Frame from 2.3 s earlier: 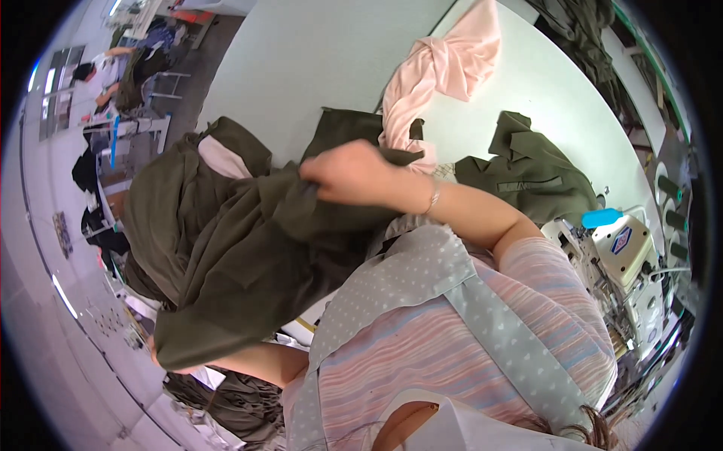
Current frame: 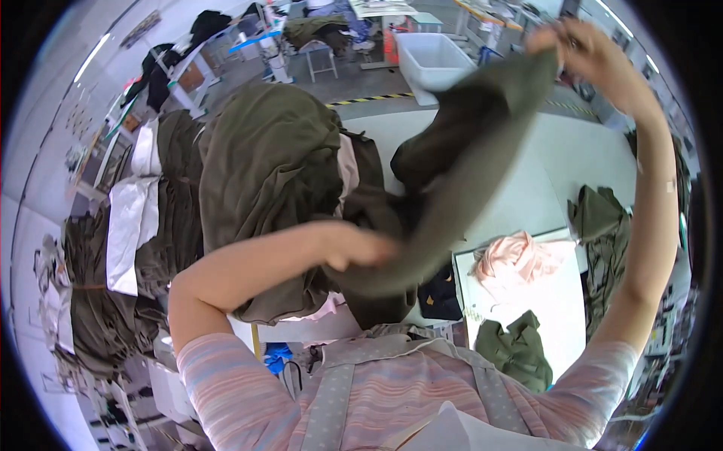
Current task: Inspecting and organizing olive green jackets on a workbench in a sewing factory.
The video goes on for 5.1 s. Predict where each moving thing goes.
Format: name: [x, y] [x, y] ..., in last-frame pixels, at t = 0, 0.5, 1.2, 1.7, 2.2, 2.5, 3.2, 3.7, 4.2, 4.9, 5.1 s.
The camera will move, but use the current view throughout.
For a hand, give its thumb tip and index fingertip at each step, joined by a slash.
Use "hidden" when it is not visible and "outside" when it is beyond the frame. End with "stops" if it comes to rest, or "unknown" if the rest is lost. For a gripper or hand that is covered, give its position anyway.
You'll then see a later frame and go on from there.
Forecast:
olive green garment: [452, 180] [359, 144] [240, 192] [255, 198] [258, 195] [276, 193] stops
pink fabric piece: [514, 259] [514, 259] [514, 259] [514, 259] [514, 259] [514, 259] [514, 259] [514, 257] [402, 286] [406, 284] [412, 290]
thread snips with red tie: hidden hidden hidden hidden hidden hidden [506, 297] [555, 293] [471, 253] [452, 278] [450, 278]
olive green garment: [599, 220] [599, 220] [599, 220] [599, 220] [599, 220] [599, 220] [599, 220] [599, 220] [529, 237] [505, 251] [505, 251]
left hand: [400, 255]/[409, 263] outside [193, 257]/[204, 247] [240, 280]/[241, 275] [188, 111]/[192, 89] [257, 125]/[250, 87] [455, 242]/[471, 226] [475, 252]/[482, 252] [390, 273]/[393, 249] [440, 250]/[439, 251] [438, 254]/[438, 254]
right hand: [553, 54]/[539, 51] outside [235, 297]/[210, 294] [270, 332]/[248, 327] [280, 325]/[261, 318] [282, 320]/[265, 316] [502, 285]/[497, 282] [553, 276]/[550, 275] [471, 237]/[471, 234] [457, 267]/[448, 282] [451, 260]/[442, 271]

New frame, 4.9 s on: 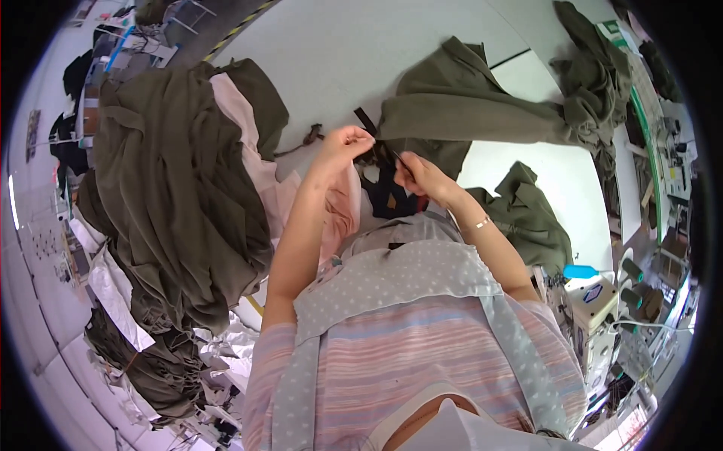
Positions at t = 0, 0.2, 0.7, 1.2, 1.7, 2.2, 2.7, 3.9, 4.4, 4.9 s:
pink fabric piece: [337, 209] [346, 213] [348, 217] [323, 227] stops
thread snips with red tie: [403, 168] [399, 170] [389, 158] [390, 150] [370, 149] [502, 48] outside [328, 64] outside [480, 133]
black fabric strip with tan ties: [386, 189] [386, 189] [386, 189] [386, 189] [364, 169] [387, 72] [439, 95] [283, 125] [319, 32] [357, 93]
olive green garment: [458, 107] [458, 107] [458, 107] [457, 111] [475, 107] stops
left hand: [373, 142]/[374, 142] [373, 147]/[374, 146] [368, 152]/[367, 154] [361, 177]/[359, 158] [314, 171]/[314, 168] [231, 154]/[226, 160] [316, 77]/[312, 44] [228, 68]/[234, 75] [268, 122]/[250, 93] [412, 130]/[431, 93]
right hand: [403, 153]/[401, 174] [391, 148]/[386, 165] [389, 150]/[385, 164] [398, 158]/[396, 147] [373, 165]/[377, 156] [515, 15]/[509, 25] outside/[489, 13] [296, 70]/[298, 85] outside [471, 123]/[457, 128]

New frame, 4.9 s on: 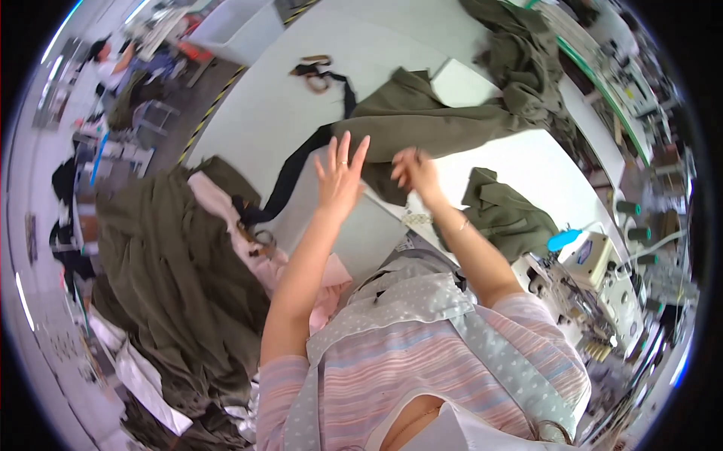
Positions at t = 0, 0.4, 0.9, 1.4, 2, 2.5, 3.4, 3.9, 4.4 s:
pink fabric piece: [330, 288] [330, 288] [319, 288] [307, 289] [222, 264] [116, 255] [79, 179] [58, 280] [149, 310]
thread snips with red tie: [417, 156] [504, 175] [435, 139] [370, 165] [257, 218] [150, 168] hidden [81, 264] [211, 313]
olive green garment: [418, 124] [377, 107] [340, 234] [406, 181] [331, 237] stops
left hand: [358, 178]/[360, 140] [277, 92]/[282, 80] [361, 207]/[363, 185] [313, 287]/[300, 266] [158, 255]/[156, 243] unknown
right hand: [404, 150]/[395, 160] [497, 162]/[488, 159] [429, 138]/[435, 121] outside [253, 235]/[238, 217] [53, 175]/[65, 153] unknown

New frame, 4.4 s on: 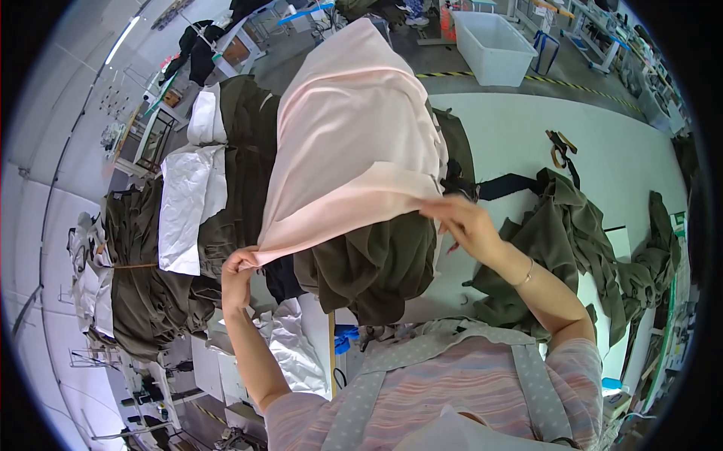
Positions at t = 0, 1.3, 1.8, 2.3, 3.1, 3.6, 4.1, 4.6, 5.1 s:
pink fabric piece: [350, 147] [424, 131] stops
thread snips with red tie: [443, 222] [593, 336] hidden hidden [520, 275] hidden hidden hidden [599, 300]
olive green garment: [554, 248] [553, 251] [539, 264] [541, 268] [553, 270] [533, 192] [601, 235] [494, 137] [571, 194]
left hand: [251, 266]/[249, 260] [548, 270]/[551, 272] [438, 273]/[450, 266] [496, 270]/[496, 263] [512, 282]/[520, 268] outside [551, 159]/[550, 119] outside [589, 248]/[601, 237]
right hand: [439, 216]/[426, 201] [595, 321]/[590, 319] [566, 250]/[575, 232] [552, 269]/[557, 264] [523, 269]/[515, 280] [622, 182]/[619, 181] unknown

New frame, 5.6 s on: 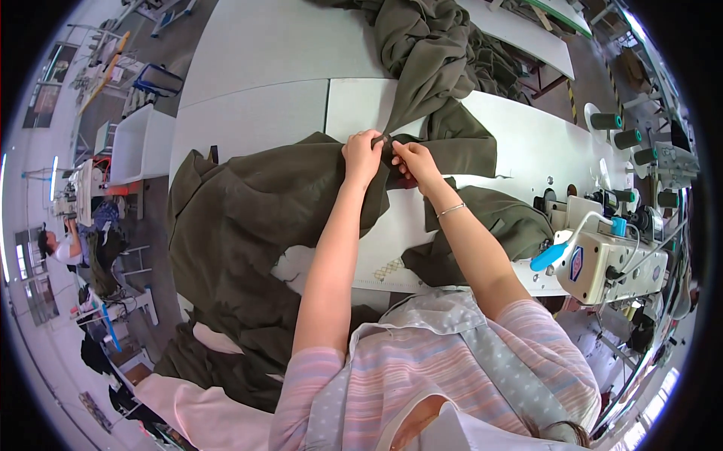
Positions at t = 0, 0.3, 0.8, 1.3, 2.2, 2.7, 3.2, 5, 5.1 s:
olive green garment: [260, 220] [259, 211] [254, 218] [255, 214] [250, 243] [244, 317] [216, 289] hidden [227, 402]
left hand: [382, 141]/[379, 135] [378, 144]/[375, 139] [380, 141]/[376, 138] [380, 143]/[378, 140] [285, 300]/[246, 301] [347, 370]/[337, 358] [199, 399]/[200, 393] unknown
right hand: [399, 138]/[398, 151] [390, 134]/[390, 148] [386, 134]/[392, 147] [389, 136]/[394, 149] [409, 174]/[408, 156] [98, 212]/[85, 198] [305, 239]/[289, 236] unknown

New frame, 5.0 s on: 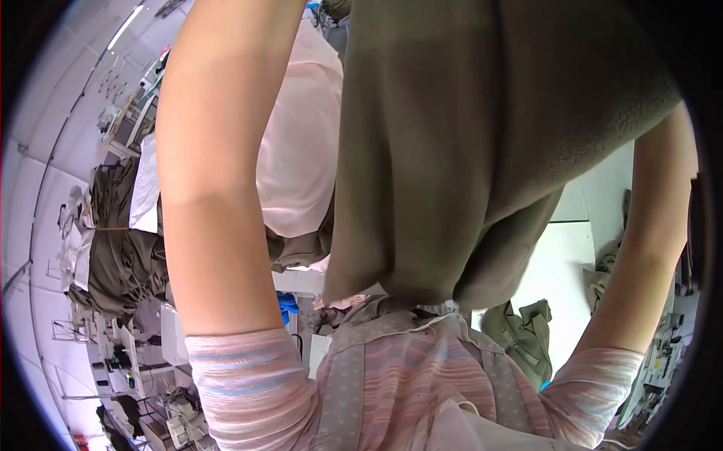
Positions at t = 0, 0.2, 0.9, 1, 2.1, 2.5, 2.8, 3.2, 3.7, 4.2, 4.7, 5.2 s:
thread snips with red tie: hidden hidden outside outside [479, 212] [557, 285] hidden hidden hidden hidden [539, 247] [536, 280]
olive green garment: hidden [418, 136] [361, 2] outside [280, 108] [294, 99] stops
olive green garment: [626, 242] [626, 242] [626, 242] [626, 242] [626, 242] [626, 242] [640, 273] [659, 269] [533, 163] [509, 177] [531, 179] [533, 198]

